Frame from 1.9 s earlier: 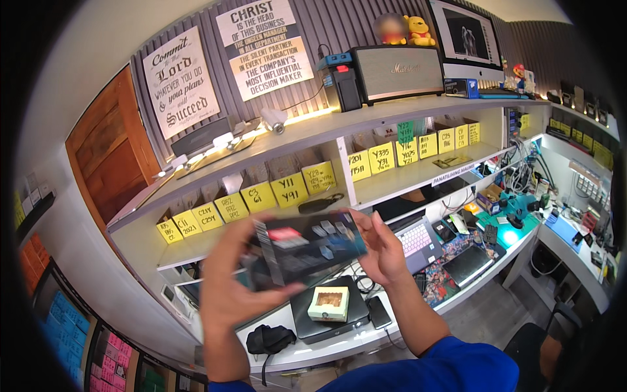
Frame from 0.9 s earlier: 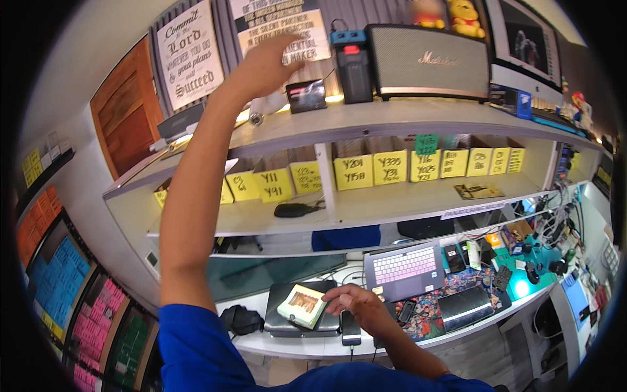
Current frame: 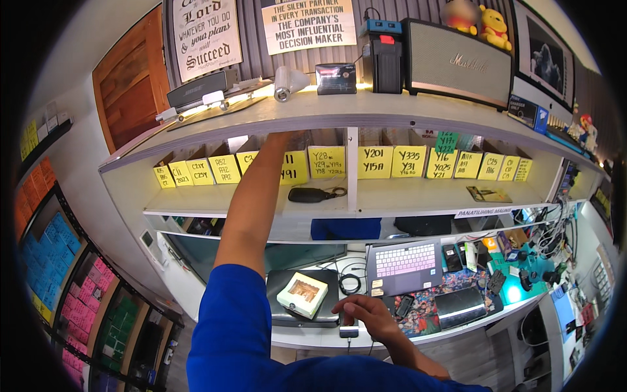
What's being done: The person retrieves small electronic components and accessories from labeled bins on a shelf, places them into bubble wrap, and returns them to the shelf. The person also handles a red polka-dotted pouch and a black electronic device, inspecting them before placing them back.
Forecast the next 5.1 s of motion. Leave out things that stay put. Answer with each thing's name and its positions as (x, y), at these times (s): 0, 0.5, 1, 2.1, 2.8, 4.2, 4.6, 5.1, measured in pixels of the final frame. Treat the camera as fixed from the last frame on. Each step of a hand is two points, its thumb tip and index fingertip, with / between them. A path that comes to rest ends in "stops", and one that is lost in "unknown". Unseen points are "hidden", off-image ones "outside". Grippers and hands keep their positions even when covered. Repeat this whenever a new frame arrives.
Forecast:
stack of bubble-wrapped parts: hidden hidden hidden (262, 287) (334, 292) (307, 264) (297, 261) (279, 273)
left hand: (311, 120)/(306, 109) (319, 121)/(313, 114) (321, 135)/(318, 127) (260, 288)/(261, 279) (328, 301)/(347, 300) (296, 281)/(305, 274) (279, 269)/(288, 264) (268, 288)/(278, 260)
right hand: (346, 306)/(337, 310) (363, 305)/(351, 309) (347, 306)/(337, 312) (276, 312)/(284, 304) (341, 313)/(336, 310) (323, 285)/(318, 287) (322, 282)/(314, 281) (321, 286)/(326, 266)

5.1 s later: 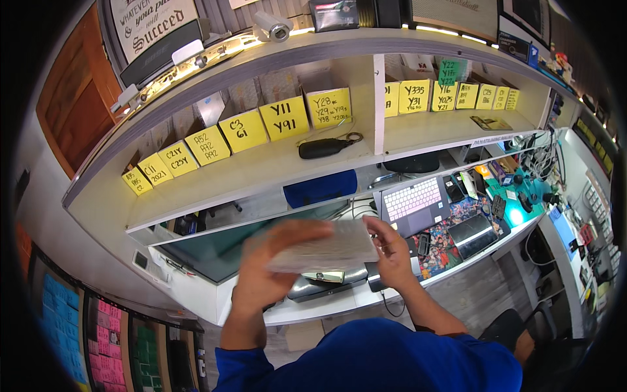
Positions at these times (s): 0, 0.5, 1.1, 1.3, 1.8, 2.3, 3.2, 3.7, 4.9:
stack of bubble-wrapped parts: (324, 248) (322, 75) (328, 80) (307, 86) (324, 74) (324, 74) hidden hidden hidden
left hand: (322, 270)/(325, 233) (310, 86)/(311, 74) (320, 75)/(309, 74) (293, 74)/(284, 63) (317, 82)/(303, 63) (342, 296)/(348, 292) (412, 262)/(407, 266) (472, 259)/(476, 252) unknown
right hand: (363, 247)/(361, 222) (382, 248)/(372, 240) (395, 246)/(386, 242) (384, 250)/(376, 245) (379, 256)/(372, 249) (353, 290)/(347, 269) (440, 267)/(427, 263) (486, 257)/(483, 248) unknown

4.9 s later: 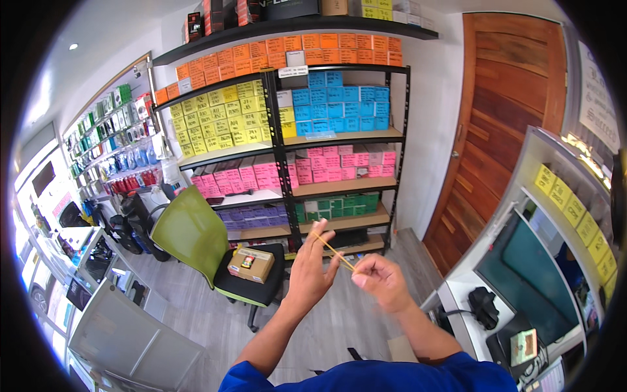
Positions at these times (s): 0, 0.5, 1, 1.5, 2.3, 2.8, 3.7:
yellow rubber band: (335, 252) (300, 150) (264, 91) (265, 83) (268, 70) hidden hidden
left hand: (342, 255)/(329, 231) (299, 144)/(299, 149) (257, 102)/(250, 89) (278, 70)/(274, 67) (252, 111)/(263, 100) (271, 136)/(276, 125) (508, 273)/(512, 301)
right hand: (355, 280)/(356, 275) (327, 166)/(325, 164) (282, 96)/(284, 93) (295, 63)/(295, 58) (298, 89)/(300, 79) (368, 199)/(376, 191) outside

